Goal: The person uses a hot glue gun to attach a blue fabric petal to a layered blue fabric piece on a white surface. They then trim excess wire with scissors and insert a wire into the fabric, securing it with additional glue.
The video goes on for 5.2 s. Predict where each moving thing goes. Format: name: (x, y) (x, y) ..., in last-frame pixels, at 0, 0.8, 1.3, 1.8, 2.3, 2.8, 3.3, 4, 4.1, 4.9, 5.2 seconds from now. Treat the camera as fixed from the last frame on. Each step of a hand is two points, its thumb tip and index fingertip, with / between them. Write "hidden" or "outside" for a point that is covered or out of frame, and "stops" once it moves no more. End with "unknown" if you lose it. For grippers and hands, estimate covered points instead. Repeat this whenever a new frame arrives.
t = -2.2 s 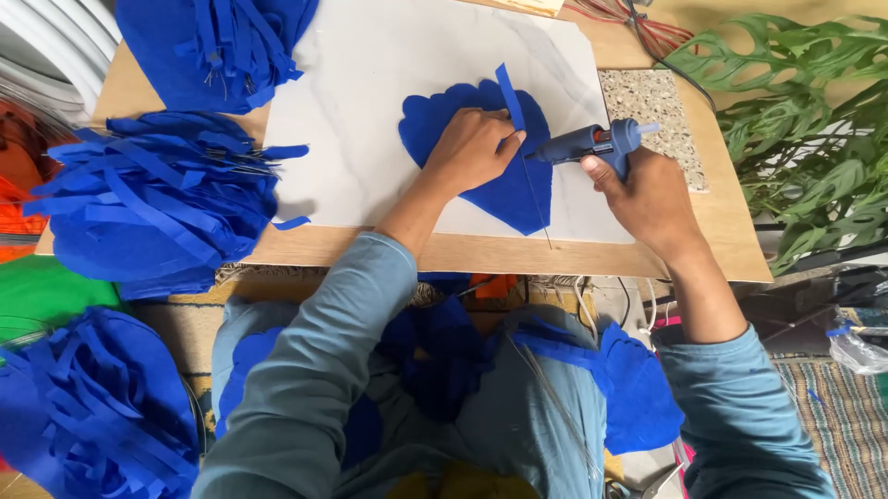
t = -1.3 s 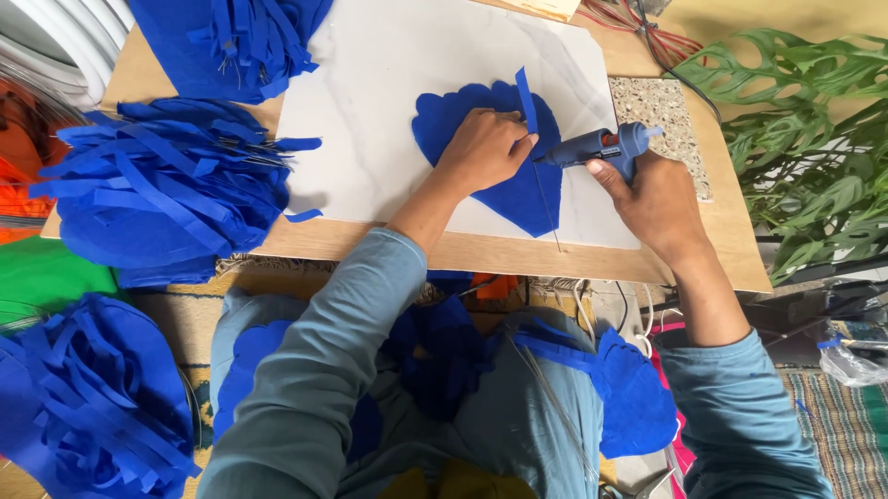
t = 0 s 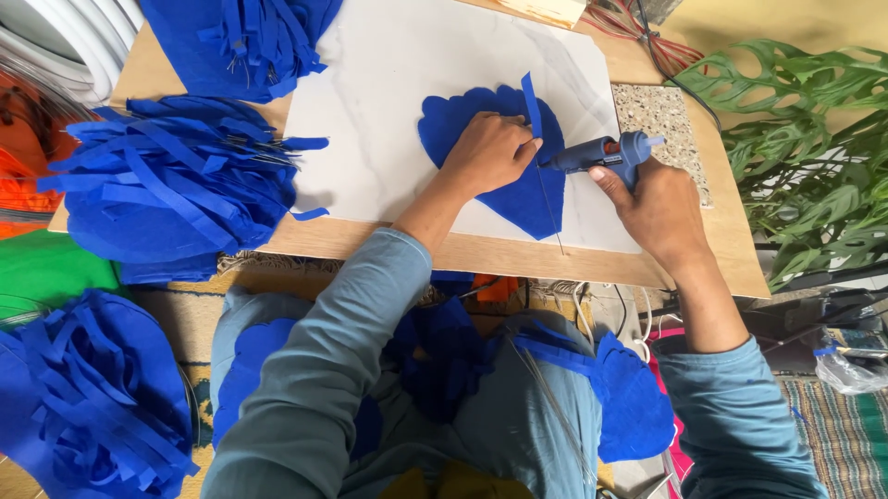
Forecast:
blue hot glue gun: (610, 154) (648, 174) (674, 184) (682, 193) (714, 200) (674, 168) (675, 169) (681, 179) stops
narrow blue fabric strip: (533, 105) (535, 133) (550, 118) (545, 134) (546, 126) (544, 116) (551, 117) (550, 124) (548, 121) (561, 150) (547, 125)
left hand: (536, 144)/(530, 141) (532, 149)/(541, 145) (539, 136)/(526, 153) (543, 160)/(533, 161) (535, 154)/(531, 153) (534, 147)/(530, 149) (538, 147)/(536, 149) (539, 162)/(544, 160) (541, 162)/(545, 161) (547, 161)/(554, 152) (544, 165)/(553, 149)
right hand: (594, 169)/(635, 197) (637, 172)/(634, 215) (664, 183)/(657, 227) (665, 191)/(658, 236) (708, 193)/(686, 236) (677, 203)/(699, 164) (659, 198)/(686, 163) (542, 250)/(545, 229) (539, 246)/(545, 233) (542, 242)/(544, 234) (550, 244)/(548, 239)

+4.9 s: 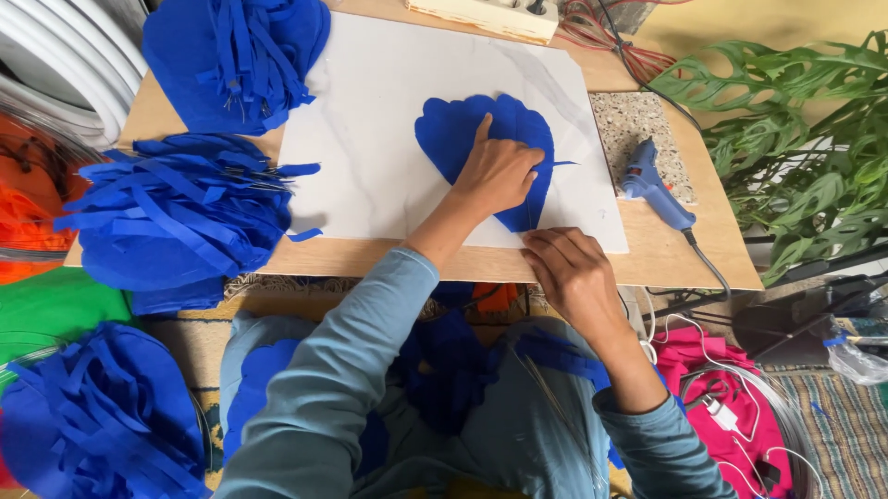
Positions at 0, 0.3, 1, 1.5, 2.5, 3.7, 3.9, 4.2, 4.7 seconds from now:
blue hot glue gun: (648, 182) (648, 182) (648, 182) (648, 182) (697, 165) (595, 173) (595, 172) (593, 173) (586, 170)
narrow blue fabric strip: (541, 159) (525, 138) (543, 128) (541, 141) (530, 142) stops
left hand: (528, 171)/(534, 162) (525, 175)/(533, 159) (525, 156)/(531, 142) (527, 184)/(530, 172) (533, 233)/(524, 162) stops
right hand: (523, 248)/(524, 240) (531, 249)/(528, 244) (536, 247)/(530, 242) (536, 247)/(530, 241) (685, 194)/(685, 194) (584, 192)/(609, 216) (585, 191)/(615, 218) (582, 195)/(612, 217) (579, 190)/(612, 210)

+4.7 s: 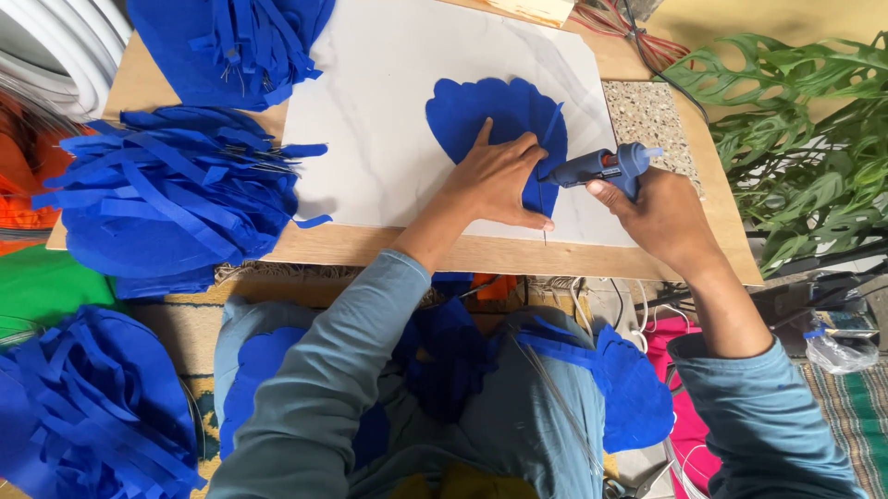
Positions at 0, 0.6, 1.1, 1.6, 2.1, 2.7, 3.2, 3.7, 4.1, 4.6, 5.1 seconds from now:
blue hot glue gun: (609, 166) (611, 166) (613, 167) (610, 167) (614, 169) (635, 168) (651, 183) (620, 191) (615, 188) stops
right hand: (600, 187)/(630, 209) (597, 184)/(638, 214) (599, 186)/(641, 216) (597, 187)/(630, 214) (601, 189)/(640, 216) (615, 181)/(641, 220) (626, 177)/(633, 239) (609, 197)/(626, 237) (596, 195)/(634, 233) stops

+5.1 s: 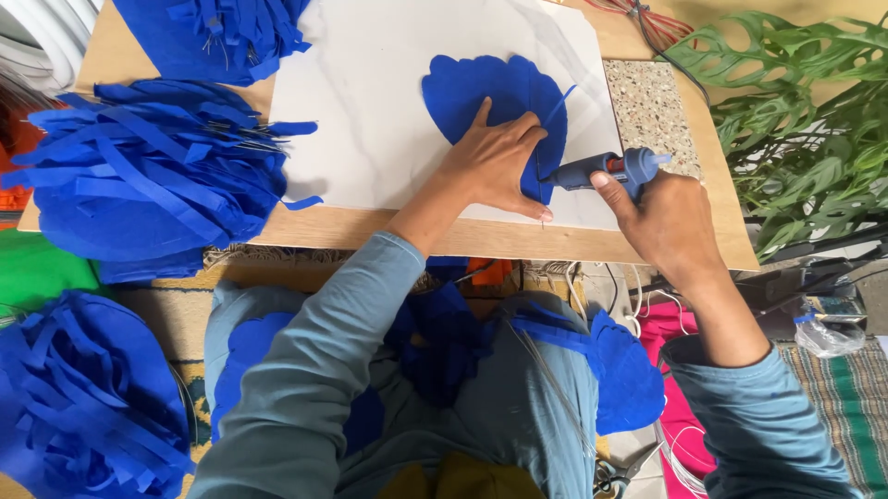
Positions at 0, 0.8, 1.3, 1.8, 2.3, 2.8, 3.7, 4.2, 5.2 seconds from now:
blue hot glue gun: (616, 171) (621, 172) (621, 173) (646, 172) (634, 196) (791, 197) (661, 161) stops
narrow blue fabric strip: (558, 107) (559, 107) (559, 107) (564, 107) (565, 106) (566, 104) (563, 109) (564, 142) (542, 160)
right hand: (597, 179)/(643, 218) (600, 175)/(640, 217) (603, 177)/(641, 219) (638, 160)/(636, 234) (665, 178)/(611, 210) (748, 224)/(760, 199) (600, 147)/(626, 98) (557, 148)/(562, 145) (546, 194)/(543, 192)

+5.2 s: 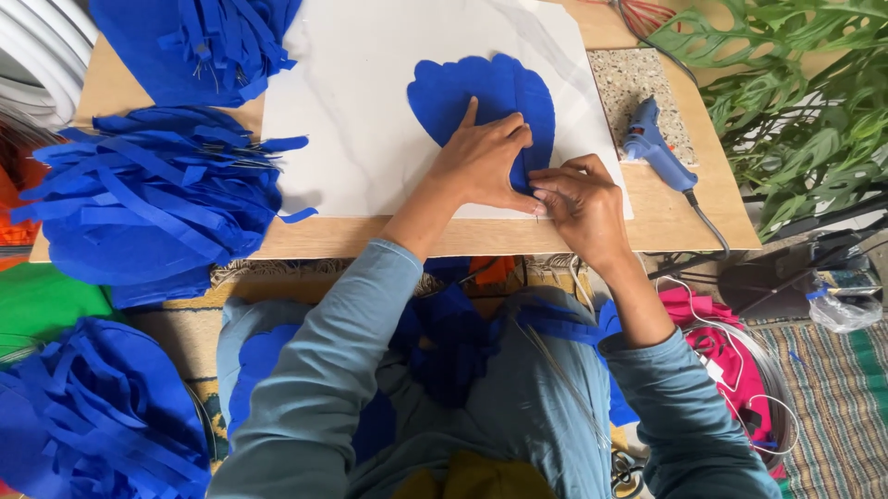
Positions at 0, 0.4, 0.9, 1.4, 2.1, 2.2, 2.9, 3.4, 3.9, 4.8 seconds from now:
blue hot glue gun: (651, 144) (651, 144) (651, 144) (651, 144) (651, 144) (651, 144) (651, 144) (631, 120) (652, 128) (605, 167)
narrow blue fabric strip: (527, 155) (532, 157) (527, 155) (525, 165) (524, 154) (565, 162) (553, 173) (526, 148) (506, 151) (507, 155)
left hand: (539, 207)/(525, 147) (538, 196)/(531, 149) (525, 193)/(529, 153) (514, 201)/(524, 173) (501, 184)/(519, 162) (529, 193)/(552, 177) (517, 196)/(541, 178) (523, 164)/(530, 157) (506, 160)/(516, 157) (506, 165)/(509, 161)
right hand: (534, 189)/(530, 187) (541, 188)/(535, 189) (542, 189)/(538, 184) (542, 186)/(541, 182) (553, 182)/(542, 183) (580, 191)/(572, 188) (560, 196)/(558, 192) (614, 154)/(623, 138) (638, 164)/(661, 126) (586, 195)/(602, 213)

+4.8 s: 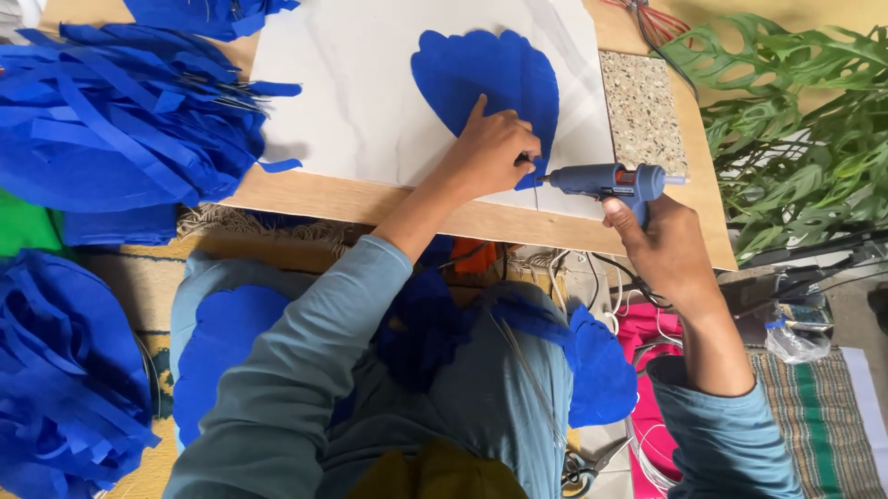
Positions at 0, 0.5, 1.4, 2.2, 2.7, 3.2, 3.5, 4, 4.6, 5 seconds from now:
blue hot glue gun: (619, 183) (624, 180) (625, 177) (626, 178) (621, 180) (623, 181) (623, 185) (662, 182) (747, 203) (657, 147)
right hand: (610, 206)/(619, 226) (604, 204)/(623, 224) (605, 201)/(635, 223) (605, 202)/(637, 227) (600, 203)/(629, 221) (603, 204)/(627, 221) (601, 207)/(633, 230) (674, 200)/(634, 197) (702, 234)/(748, 210) (643, 178)/(676, 152)

